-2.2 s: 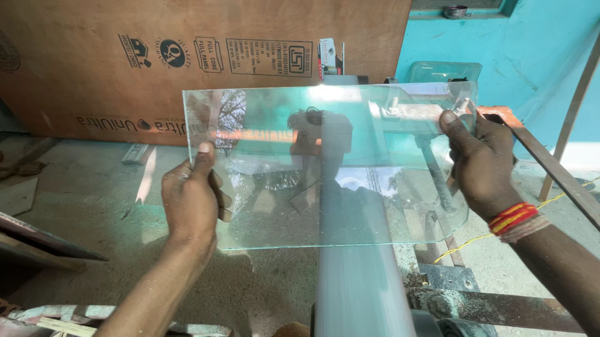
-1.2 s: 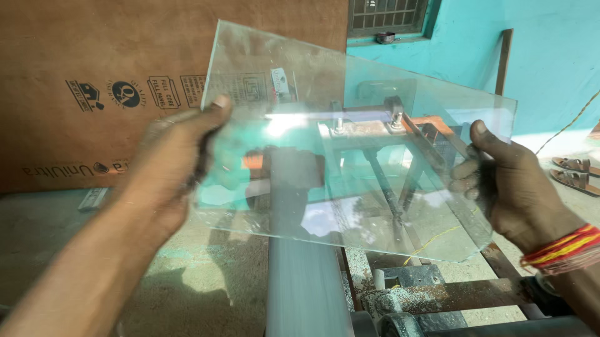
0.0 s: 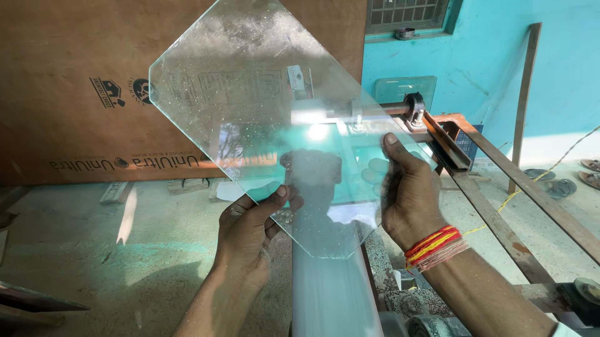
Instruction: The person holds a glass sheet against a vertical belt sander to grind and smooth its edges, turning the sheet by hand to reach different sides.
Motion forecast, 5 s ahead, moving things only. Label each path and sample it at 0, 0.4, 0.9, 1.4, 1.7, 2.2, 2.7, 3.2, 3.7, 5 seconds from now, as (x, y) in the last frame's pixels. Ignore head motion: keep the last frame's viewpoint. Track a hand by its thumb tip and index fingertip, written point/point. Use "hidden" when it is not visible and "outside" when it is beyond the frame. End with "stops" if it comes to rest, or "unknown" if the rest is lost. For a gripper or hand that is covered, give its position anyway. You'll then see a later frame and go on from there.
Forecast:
clear glass sheet with two clipped corners: (289, 124) (284, 136) (280, 143) (275, 135) (271, 127) (264, 123) (279, 149) (289, 167) (293, 179) (263, 123)
left hand: (285, 194)/(282, 190) (283, 204)/(279, 204) (283, 209)/(274, 211) (284, 208)/(279, 202) (283, 206)/(279, 201) (283, 207)/(278, 204) (281, 209)/(274, 203) (284, 212)/(282, 209) (285, 217)/(281, 211) (285, 205)/(281, 201)
right hand: (390, 137)/(387, 148) (374, 143)/(372, 148) (365, 141)/(367, 153) (373, 141)/(382, 154) (381, 141)/(379, 151) (385, 138)/(390, 157) (363, 142)/(361, 154) (363, 157)/(366, 169) (361, 166)/(366, 178) (398, 125)/(390, 135)

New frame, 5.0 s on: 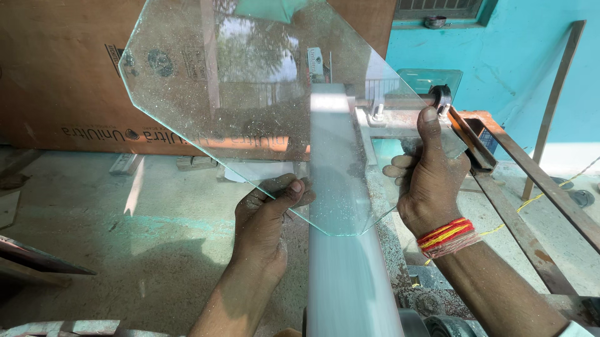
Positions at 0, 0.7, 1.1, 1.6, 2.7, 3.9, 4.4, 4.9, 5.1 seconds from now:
clear glass sheet with two clipped corners: (286, 101) (305, 136) (309, 168) (301, 98) (371, 121) (372, 112) (363, 102) (361, 115) (365, 123)
left hand: (301, 188)/(297, 184) (298, 196)/(288, 185) (299, 204)/(290, 197) (285, 164)/(284, 161) (322, 138)/(320, 155) (318, 187)/(317, 185) (312, 188)/(311, 189) (311, 192)/(312, 191) (317, 192)/(317, 192)
right hand: (429, 113)/(417, 124) (403, 131)/(404, 158) (392, 155)/(389, 180) (432, 125)/(415, 152) (406, 154)/(415, 173) (392, 153)/(406, 167) (387, 149)/(397, 159) (391, 153)/(403, 165) (395, 156)/(408, 170)

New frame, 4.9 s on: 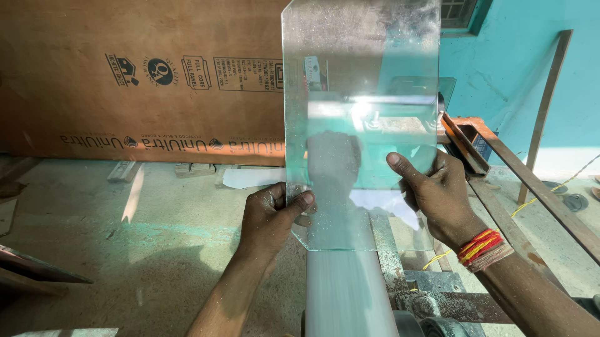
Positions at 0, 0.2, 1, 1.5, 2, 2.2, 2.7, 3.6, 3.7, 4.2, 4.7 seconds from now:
clear glass sheet with two clipped corners: (360, 122) (364, 130) (337, 132) (322, 129) (307, 130) (299, 131) (296, 133) (294, 137) (294, 136) (291, 127) (292, 118)
left hand: (311, 198)/(312, 197) (316, 197)/(316, 197) (290, 205)/(290, 199) (274, 203)/(274, 204) (258, 207)/(259, 203) (251, 205)/(252, 201) (246, 206)/(248, 205) (244, 205)/(246, 205) (244, 205)/(245, 205) (238, 205)/(241, 205) (242, 201)/(242, 203)
right hand: (390, 159)/(402, 171) (394, 162)/(407, 176) (373, 167)/(380, 179) (358, 166)/(364, 173) (346, 166)/(349, 178) (338, 166)/(341, 171) (333, 166)/(332, 170) (334, 168)/(336, 189) (336, 167)/(333, 184) (332, 165)/(331, 172) (335, 162)/(340, 178)

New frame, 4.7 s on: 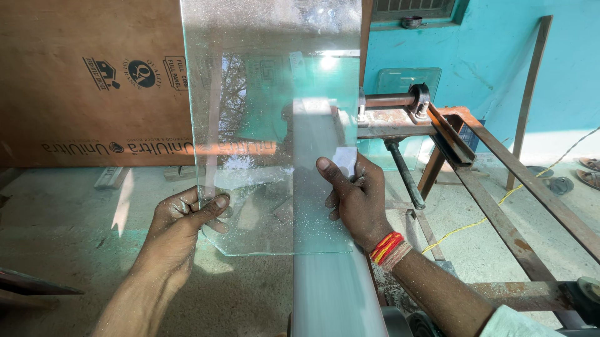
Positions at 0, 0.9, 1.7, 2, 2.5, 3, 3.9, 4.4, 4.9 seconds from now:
clear glass sheet with two clipped corners: (275, 118) (321, 138) (348, 125) (351, 117) (352, 110) (319, 104) (254, 109) (307, 140) (355, 152)
left hand: (228, 204)/(228, 206) (274, 206)/(274, 200) (298, 200)/(300, 198) (299, 199)/(300, 192) (301, 195)/(301, 194) (271, 200)/(271, 197) (217, 210)/(218, 210) (262, 208)/(263, 204) (309, 201)/(306, 204)
right hand: (320, 160)/(326, 176) (363, 165)/(374, 192) (393, 156)/(405, 186) (398, 155)/(402, 173) (402, 152)/(402, 166) (373, 154)/(384, 174) (317, 156)/(332, 182) (357, 162)/(368, 193) (399, 164)/(406, 192)

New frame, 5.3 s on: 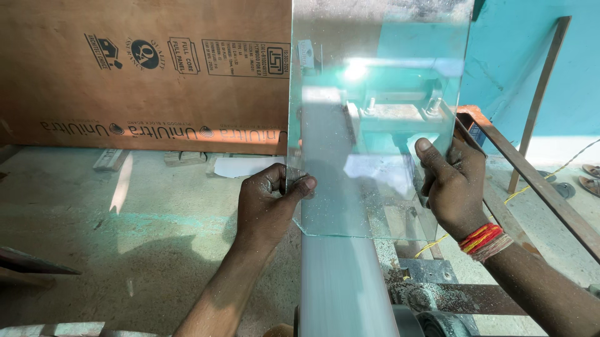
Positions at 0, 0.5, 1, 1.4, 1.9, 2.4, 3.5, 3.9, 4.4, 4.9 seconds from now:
clear glass sheet with two clipped corners: (372, 107) (317, 92) (273, 99) (310, 129) (373, 148) (314, 140) (348, 107) (392, 97) (373, 146) (386, 131)
left hand: (315, 181)/(310, 182) (256, 188)/(254, 190) (224, 199)/(224, 198) (263, 203)/(262, 201) (323, 206)/(318, 209) (264, 202)/(263, 203) (297, 196)/(297, 193) (224, 155)/(202, 139) (217, 111)/(228, 115) (284, 143)/(289, 152)
right hand: (422, 140)/(424, 167) (368, 142)/(378, 172) (333, 141)/(348, 172) (362, 151)/(375, 184) (418, 167)/(433, 202) (361, 161)/(374, 191) (410, 131)/(404, 147) (464, 63)/(487, 98) (412, 89)/(456, 88) (448, 18)/outside

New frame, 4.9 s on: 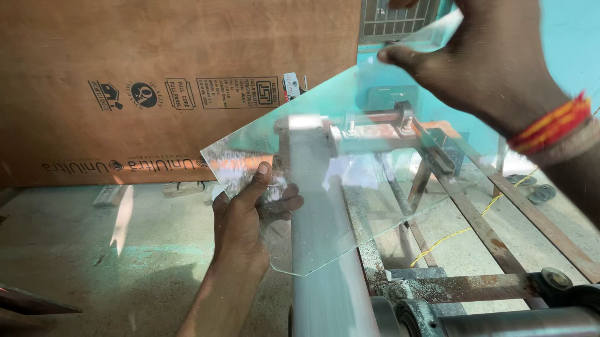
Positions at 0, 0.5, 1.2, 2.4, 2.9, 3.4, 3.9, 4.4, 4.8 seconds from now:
clear glass sheet with two clipped corners: (354, 154) (352, 136) (345, 139) (345, 138) (341, 143) (335, 161) (338, 157) (350, 132) (345, 143)
left hand: (268, 169)/(274, 176) (267, 176)/(275, 183) (262, 182)/(273, 190) (258, 186)/(269, 193) (260, 187)/(267, 190) (265, 189)/(266, 197) (263, 189)/(268, 194) (249, 192)/(262, 201) (257, 191)/(264, 195)
right hand: (392, 64)/(416, 31) (390, 141)/(385, 145) (382, 140)/(378, 141) (379, 143)/(374, 155) (376, 137)/(378, 150) (368, 152)/(376, 174) (372, 150)/(378, 167) (387, 141)/(385, 159) (382, 142)/(384, 151)

